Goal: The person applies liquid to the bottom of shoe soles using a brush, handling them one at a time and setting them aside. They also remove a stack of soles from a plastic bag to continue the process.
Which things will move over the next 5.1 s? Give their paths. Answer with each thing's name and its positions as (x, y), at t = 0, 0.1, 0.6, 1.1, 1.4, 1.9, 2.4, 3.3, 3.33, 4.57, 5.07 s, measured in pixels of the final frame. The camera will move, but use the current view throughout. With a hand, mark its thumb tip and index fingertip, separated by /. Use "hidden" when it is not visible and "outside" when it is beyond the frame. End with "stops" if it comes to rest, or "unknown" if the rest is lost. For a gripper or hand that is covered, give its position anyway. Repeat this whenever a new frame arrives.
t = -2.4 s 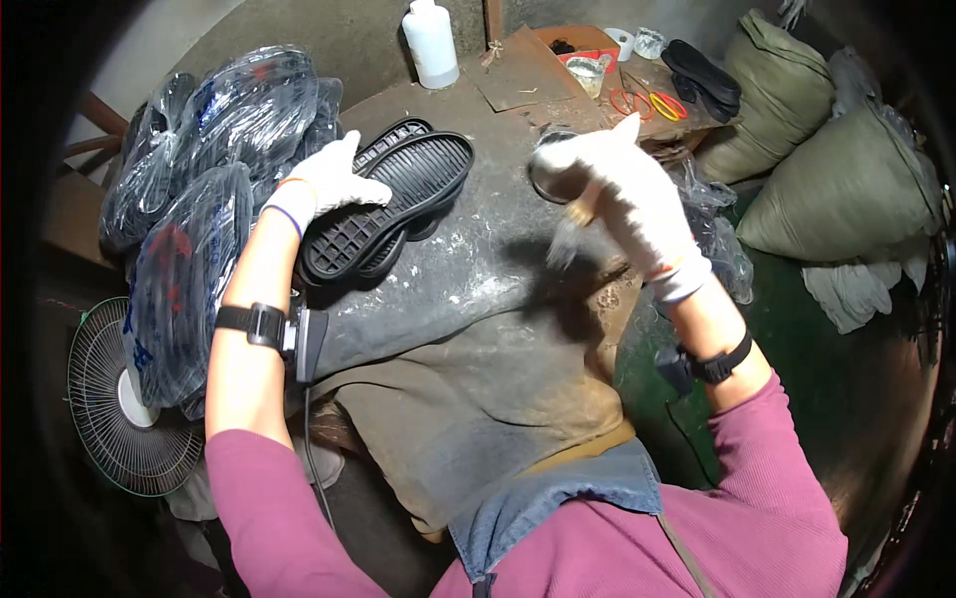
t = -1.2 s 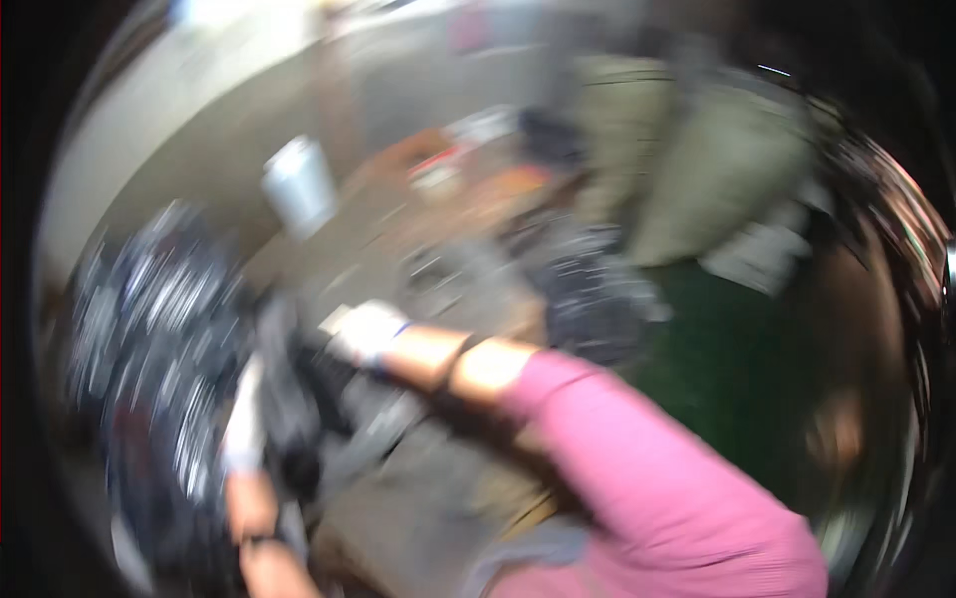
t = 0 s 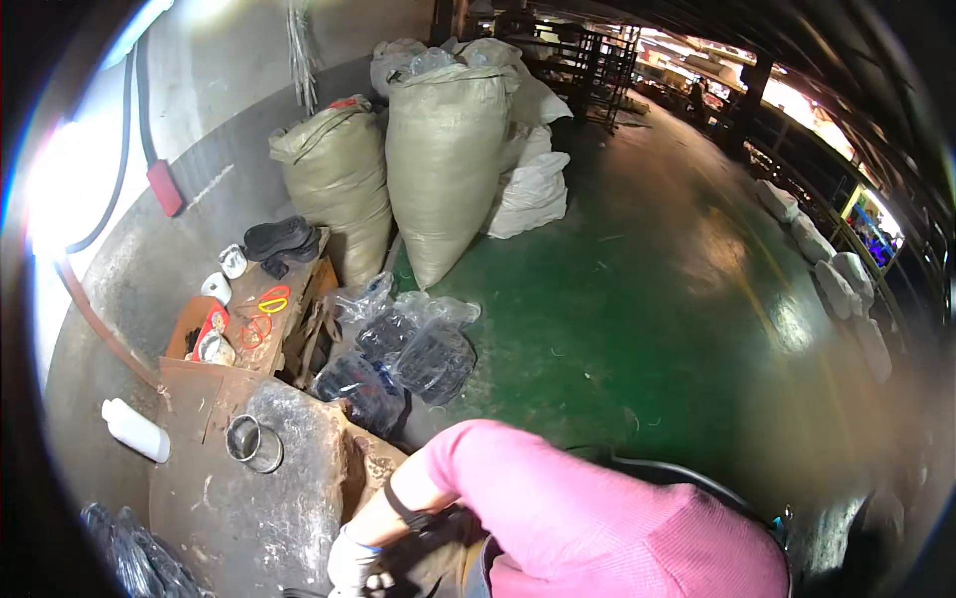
wooden-handled brush: hidden hidden hidden hidden hidden (309, 423) (242, 411) (248, 367) (249, 359) outside (283, 558)
stack of black soles: outside outside outside (338, 581) outside outside stops
black rubber sole: hidden hidden hidden hidden hidden outside outside outside outside (285, 597) outside
left hand: (246, 585)/(248, 578) (251, 592)/(251, 585) outside outside outside outside outside outside outside outside/(277, 590) outside
right hand: outside outside outside (356, 574)/(330, 571) (371, 561)/(354, 564) (312, 424)/(285, 435) (239, 410)/(233, 404) (256, 361)/(253, 367) (257, 352)/(251, 358) outside (279, 554)/(265, 546)

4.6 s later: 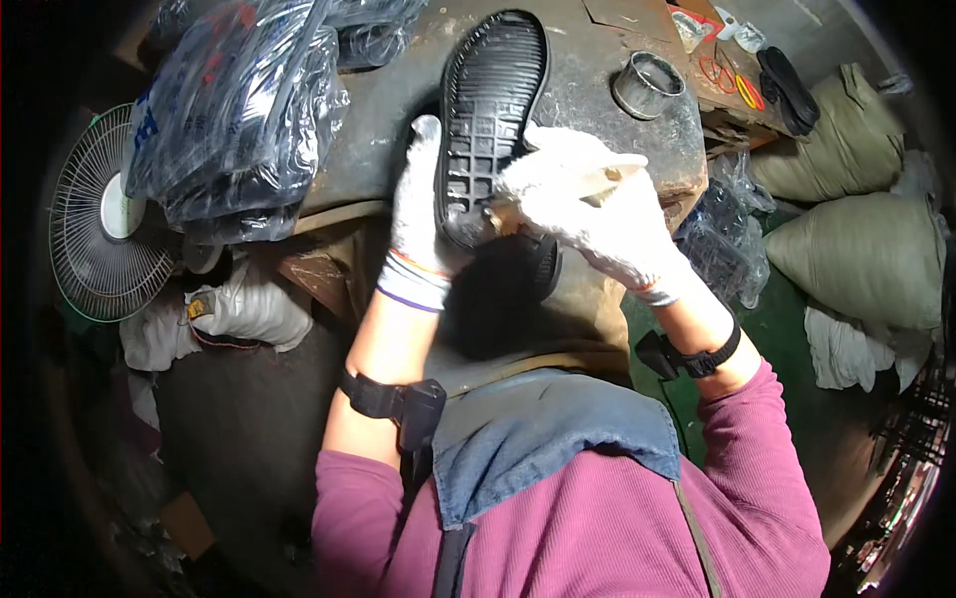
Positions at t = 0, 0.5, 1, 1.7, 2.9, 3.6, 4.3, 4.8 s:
wooden-handled brush: (530, 203) (601, 128) (624, 74) (576, 93) (517, 238) (556, 117) (599, 96) (722, 87)
black rubber sole: (487, 127) (502, 148) (508, 180) (500, 188) (456, 129) (452, 247) hidden hidden
left hand: (420, 127)/(499, 116) (438, 150)/(484, 162) (421, 161)/(511, 184) (440, 159)/(529, 165) (374, 130)/(455, 116) (438, 307)/(431, 276) (310, 311)/(308, 281) (556, 263)/(558, 250)
right hand: (529, 206)/(518, 181) (612, 125)/(608, 105) (614, 78)/(616, 64) (563, 93)/(561, 83) (531, 235)/(524, 210) (575, 121)/(582, 99) (657, 99)/(635, 70) (736, 99)/(733, 76)

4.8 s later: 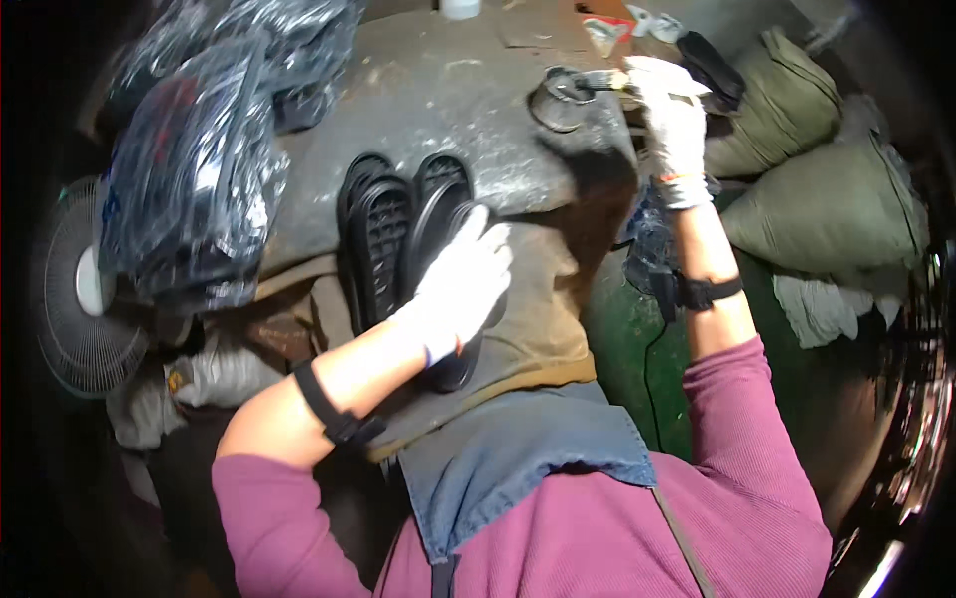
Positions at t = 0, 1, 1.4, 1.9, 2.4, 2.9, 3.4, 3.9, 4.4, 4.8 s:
wooden-handled brush: (620, 81) (605, 84) (582, 51) (508, 101) (502, 227) (562, 108) (524, 88) (531, 106) (483, 132) (437, 248)
black rubber sole: (445, 277) (425, 129) (441, 131) (467, 193) (441, 142) (462, 173) (474, 217) (463, 211) (454, 210) (421, 167)
left hand: (494, 288)/(495, 275) (403, 151)/(412, 127) (380, 136)/(471, 121) (407, 176)/(487, 182) (404, 153)/(457, 147) (418, 174)/(443, 160) (413, 202)/(477, 201) (407, 194)/(481, 196) (398, 197)/(474, 194) (369, 187)/(427, 159)
right hand: (636, 89)/(628, 67) (620, 88)/(612, 78) (583, 73)/(586, 58) (523, 98)/(507, 85) (514, 232)/(504, 187) (555, 113)/(550, 100) (515, 96)/(512, 83) (521, 114)/(519, 100) (488, 145)/(484, 123) (459, 270)/(444, 248)

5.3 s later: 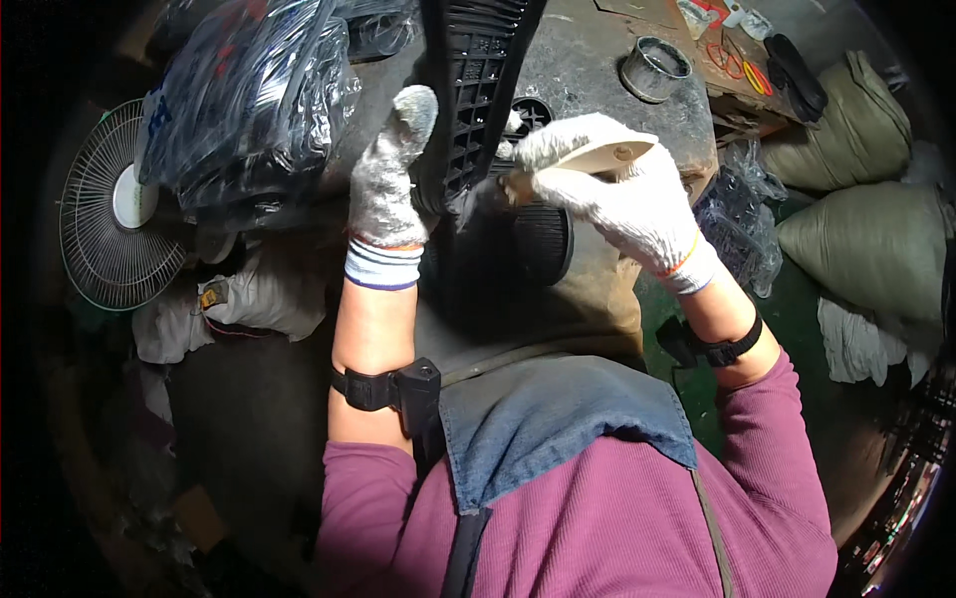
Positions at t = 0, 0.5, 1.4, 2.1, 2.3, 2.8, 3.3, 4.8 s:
wooden-handled brush: (538, 179) (565, 85) (601, 34) (695, 61) (728, 59) (582, 34) (514, 215) (574, 77)
black rubber sole: (475, 90) (486, 173) hidden hidden hidden hidden hidden hidden
black rubber sole: hidden hidden (485, 219) (447, 128) (455, 107) (515, 155) (470, 120) (488, 189)
left hand: (403, 100)/(469, 81) (449, 190)/(460, 152) (392, 280)/(369, 271) (381, 176)/(460, 132) (369, 124)/(495, 86) (438, 142)/(529, 139) (405, 127)/(467, 111) (429, 173)/(507, 162)
right hand: (541, 191)/(535, 165) (560, 98)/(549, 75) (647, 51)/(621, 27) (713, 62)/(702, 54) (736, 65)/(732, 57) (604, 39)/(589, 19) (523, 214)/(516, 188) (557, 78)/(560, 66)

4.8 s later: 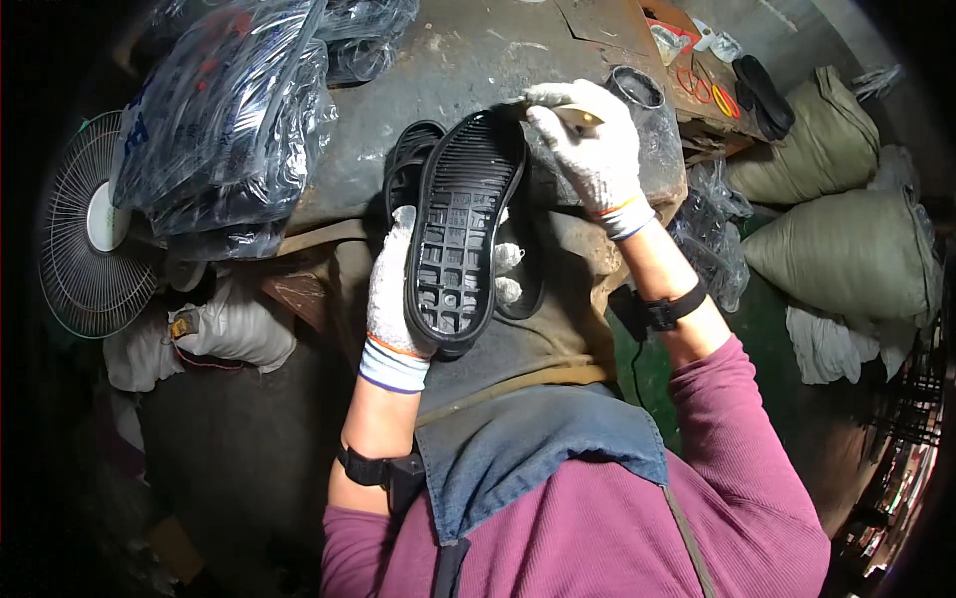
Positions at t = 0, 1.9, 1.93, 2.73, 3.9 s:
wooden-handled brush: (548, 112) (472, 148) (470, 149) (647, 88) (588, 75)
black rubber sole: (463, 227) (288, 432) (273, 470) hidden hidden
black rubber sole: hidden hidden hidden (425, 237) (478, 181)
left hand: (404, 211)/(481, 199) (275, 458)/(302, 416) (270, 492)/(277, 449) (439, 254)/(452, 238) (425, 181)/(500, 175)
right hand: (532, 114)/(535, 101) (501, 137)/(486, 121) (507, 130)/(490, 116) (663, 100)/(652, 80) (610, 80)/(599, 68)

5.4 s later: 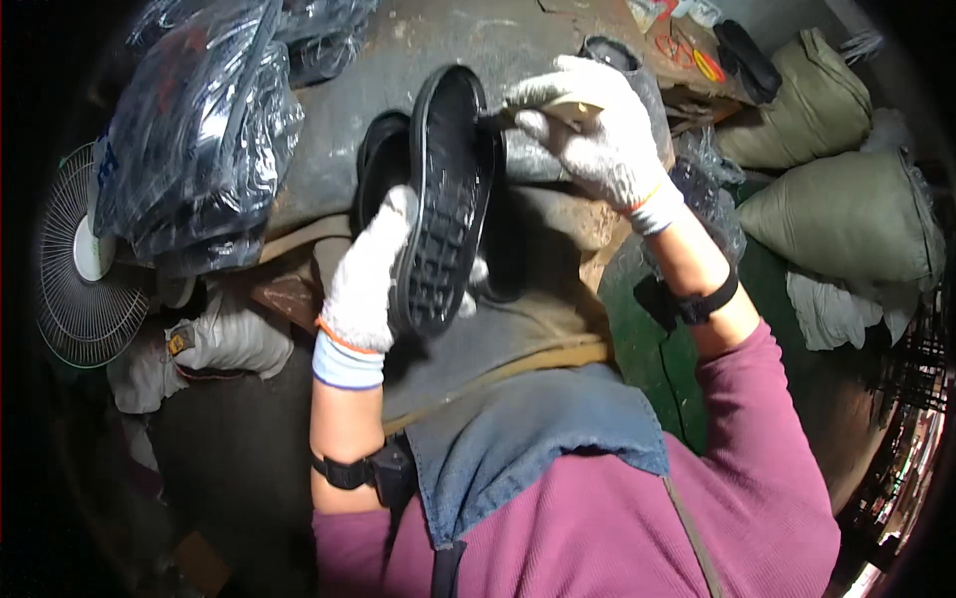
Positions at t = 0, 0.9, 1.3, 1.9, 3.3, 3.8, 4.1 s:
wooden-handled brush: (535, 114) (465, 145) (460, 144) (438, 292) (457, 95) (627, 45) (635, 59)
black rubber sole: (447, 202) (432, 224) (440, 223) (356, 183) hidden hidden hidden
black rubber sole: hidden hidden hidden hidden (416, 214) (378, 237) (384, 188)
left hand: (381, 199)/(455, 206) (378, 213)/(460, 205) (385, 208)/(469, 195) (291, 183)/(394, 149) (260, 418)/(247, 427) (364, 268)/(340, 263) (354, 234)/(353, 203)
right hand: (517, 120)/(519, 105) (457, 161)/(449, 143) (465, 159)/(454, 142) (469, 309)/(443, 285) (459, 102)/(446, 82) (635, 48)/(627, 34) (638, 55)/(635, 51)

